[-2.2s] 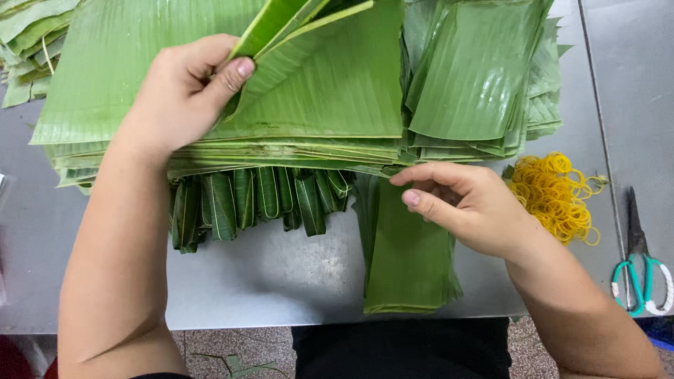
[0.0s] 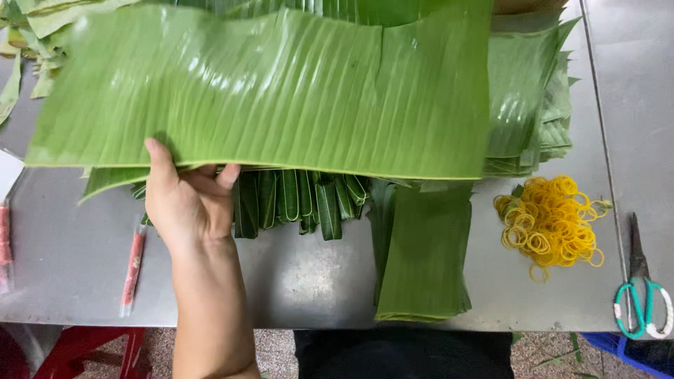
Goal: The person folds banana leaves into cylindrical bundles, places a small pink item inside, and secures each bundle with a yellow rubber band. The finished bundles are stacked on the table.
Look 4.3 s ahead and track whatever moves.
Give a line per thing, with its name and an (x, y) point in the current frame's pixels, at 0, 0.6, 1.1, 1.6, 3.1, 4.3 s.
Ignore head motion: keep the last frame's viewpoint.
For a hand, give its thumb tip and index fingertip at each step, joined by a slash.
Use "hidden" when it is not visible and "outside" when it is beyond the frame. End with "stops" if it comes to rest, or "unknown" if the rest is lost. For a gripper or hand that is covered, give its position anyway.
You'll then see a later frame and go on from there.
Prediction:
large banana leaf sheets: (269, 95) (285, 92) (278, 85) (198, 95) (354, 97) (281, 89)
torn banana leaf strip: hidden hidden hidden hidden (121, 259) (408, 265)
left hand: (149, 147)/(180, 125) (152, 185)/(221, 169) (195, 178)/(218, 175) (54, 226)/(141, 155) (91, 252)/(101, 251) (406, 260)/(420, 256)

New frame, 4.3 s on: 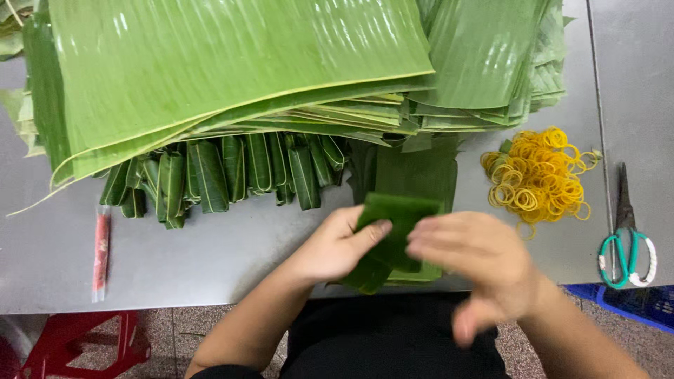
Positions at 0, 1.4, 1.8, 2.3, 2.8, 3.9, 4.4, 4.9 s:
torn banana leaf strip: (392, 237) (404, 215) (403, 211) (406, 213) (413, 208) (396, 240) hidden hidden
wrapped pink sausage stick: (101, 253) (240, 243) (400, 220) (411, 226) hidden hidden hidden hidden
banana leaf wrapper for a bundle: (414, 184) (414, 184) (414, 184) (414, 184) (414, 184) (405, 215) (406, 228) (404, 214)
left hand: (390, 232)/(405, 227) (228, 254)/(230, 243) (367, 216)/(373, 214) (394, 229)/(388, 223) (404, 222)/(402, 204) (399, 281)/(398, 267) (400, 248)/(397, 234) (392, 223)/(389, 210)
right hand: (413, 289)/(414, 232) (392, 252)/(389, 211) (434, 239)/(428, 230) (428, 235)/(435, 227) (425, 230)/(426, 208) (419, 260)/(412, 233) (418, 260)/(415, 233) (417, 235)/(418, 214)

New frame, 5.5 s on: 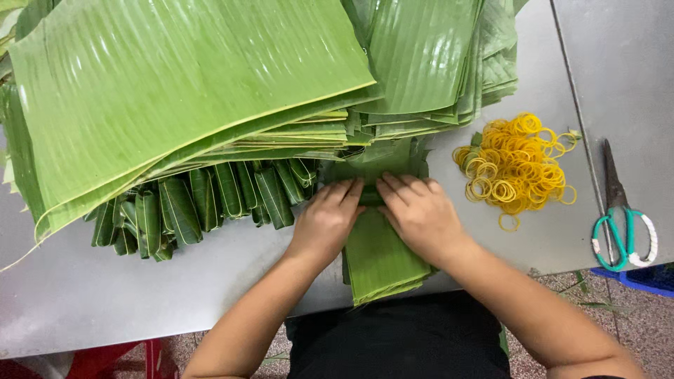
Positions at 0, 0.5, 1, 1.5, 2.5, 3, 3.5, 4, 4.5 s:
banana leaf wrapper for a bundle: (371, 195) (375, 224) (376, 204) (418, 246) (410, 248) (406, 248) (414, 260) (386, 255) (373, 257)
left hand: (363, 210)/(362, 181) (397, 255)/(390, 210) (397, 219)/(379, 187) (400, 283)/(402, 185) (383, 249)/(419, 269) (398, 284)/(405, 210) (415, 286)/(409, 217) (409, 295)/(390, 209) (375, 295)/(385, 219)
right hand: (386, 208)/(380, 182) (410, 217)/(389, 179) (394, 258)/(384, 223) (425, 285)/(423, 209) (402, 263)/(401, 246) (421, 230)/(409, 205) (419, 225)/(408, 218) (579, 155)/(583, 148) (603, 150)/(607, 145)

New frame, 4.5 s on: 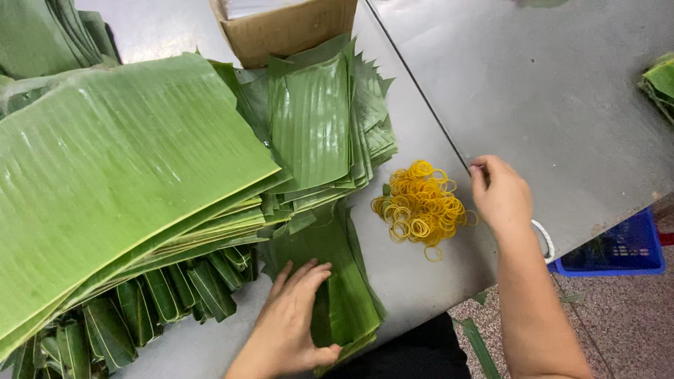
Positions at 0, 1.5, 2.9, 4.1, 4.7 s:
banana leaf wrapper for a bundle: (324, 311) (306, 286) (270, 287) (310, 351) hidden
yellow rubber band: hidden (344, 294) (324, 304) (308, 349) hidden
left hand: (337, 348)/(325, 271) (290, 328)/(320, 252) (284, 327)/(245, 249) outside/(294, 302) (152, 342)/(146, 324)
right hand: (475, 169)/(477, 164) (377, 298)/(364, 265) (417, 322)/(392, 339) (334, 295)/(328, 306) (177, 237)/(171, 227)

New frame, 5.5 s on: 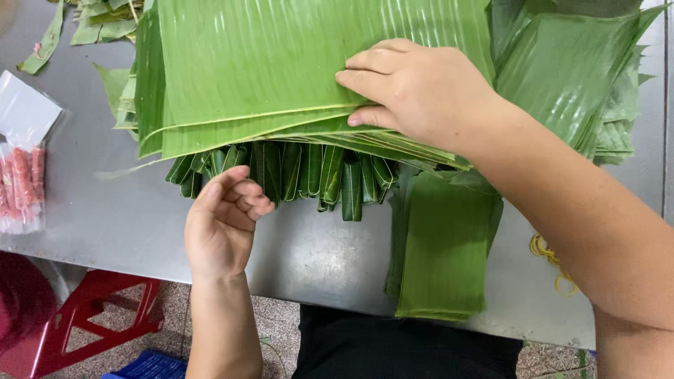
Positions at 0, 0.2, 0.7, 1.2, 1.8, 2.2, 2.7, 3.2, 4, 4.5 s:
large banana leaf sheets: (316, 55) (323, 50) (321, 112) (267, 108) (364, 53) (340, 52) (351, 66) stops
stack of large banana leaves: (321, 132) (321, 132) (321, 132) (321, 132) (321, 132) (321, 132) (326, 134) (325, 130) (336, 115) (356, 124)
torn banana leaf strip: hidden hidden hidden hidden (88, 257) (111, 162) (129, 138) (168, 170) (176, 157) (125, 242)
left hand: (211, 185)/(241, 172) (187, 169)/(233, 156) (216, 184)/(235, 168) (204, 208)/(220, 178) (11, 265)/(28, 256) (126, 160)/(140, 145) (145, 124)/(161, 118) (145, 113)/(163, 105) (140, 104)/(160, 92) (113, 228)/(140, 230)
right hand: (357, 121)/(348, 79) (358, 99)/(346, 78) (381, 155)/(375, 150) (372, 145)/(350, 109) (389, 92)/(373, 75) (330, 149)/(336, 90) (434, 166)/(427, 157) (414, 150)/(412, 144) (417, 143)/(418, 132) (361, 255)/(369, 232)

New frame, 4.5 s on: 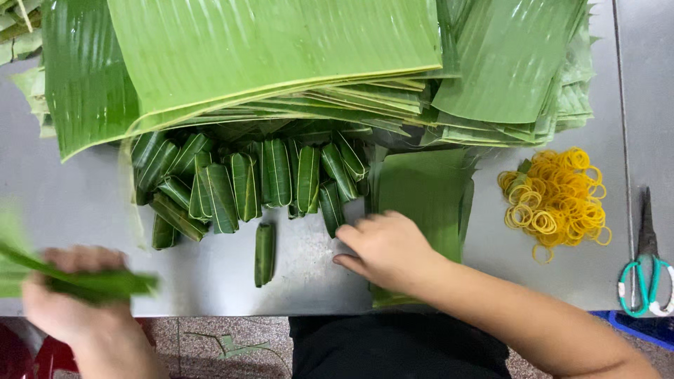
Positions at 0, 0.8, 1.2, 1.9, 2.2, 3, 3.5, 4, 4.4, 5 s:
torn banana leaf strip: (74, 279) (318, 129) (464, 198) (436, 271) (443, 296) (430, 236) (432, 240) (428, 234) (428, 228) (431, 226)
bunch of wrapped pink sausage sticks: hidden hidden hidden hidden hidden outside outside outside (79, 239) (103, 232)
left hand: (58, 265)/(91, 263) (271, 203)/(262, 164) (391, 263)/(407, 242) (445, 276)/(452, 271) (437, 305)/(433, 292) outside outside (19, 272)/(8, 267) (89, 293)/(84, 278) (99, 222)/(74, 195)
right hand: (338, 255)/(343, 229) (337, 193)/(349, 149) (458, 234)/(460, 207) (457, 282)/(471, 260) (456, 299)/(467, 272) (428, 271)/(412, 248) (430, 273)/(417, 249) (427, 267)/(414, 243) (425, 262)/(412, 239) (426, 260)/(415, 237)

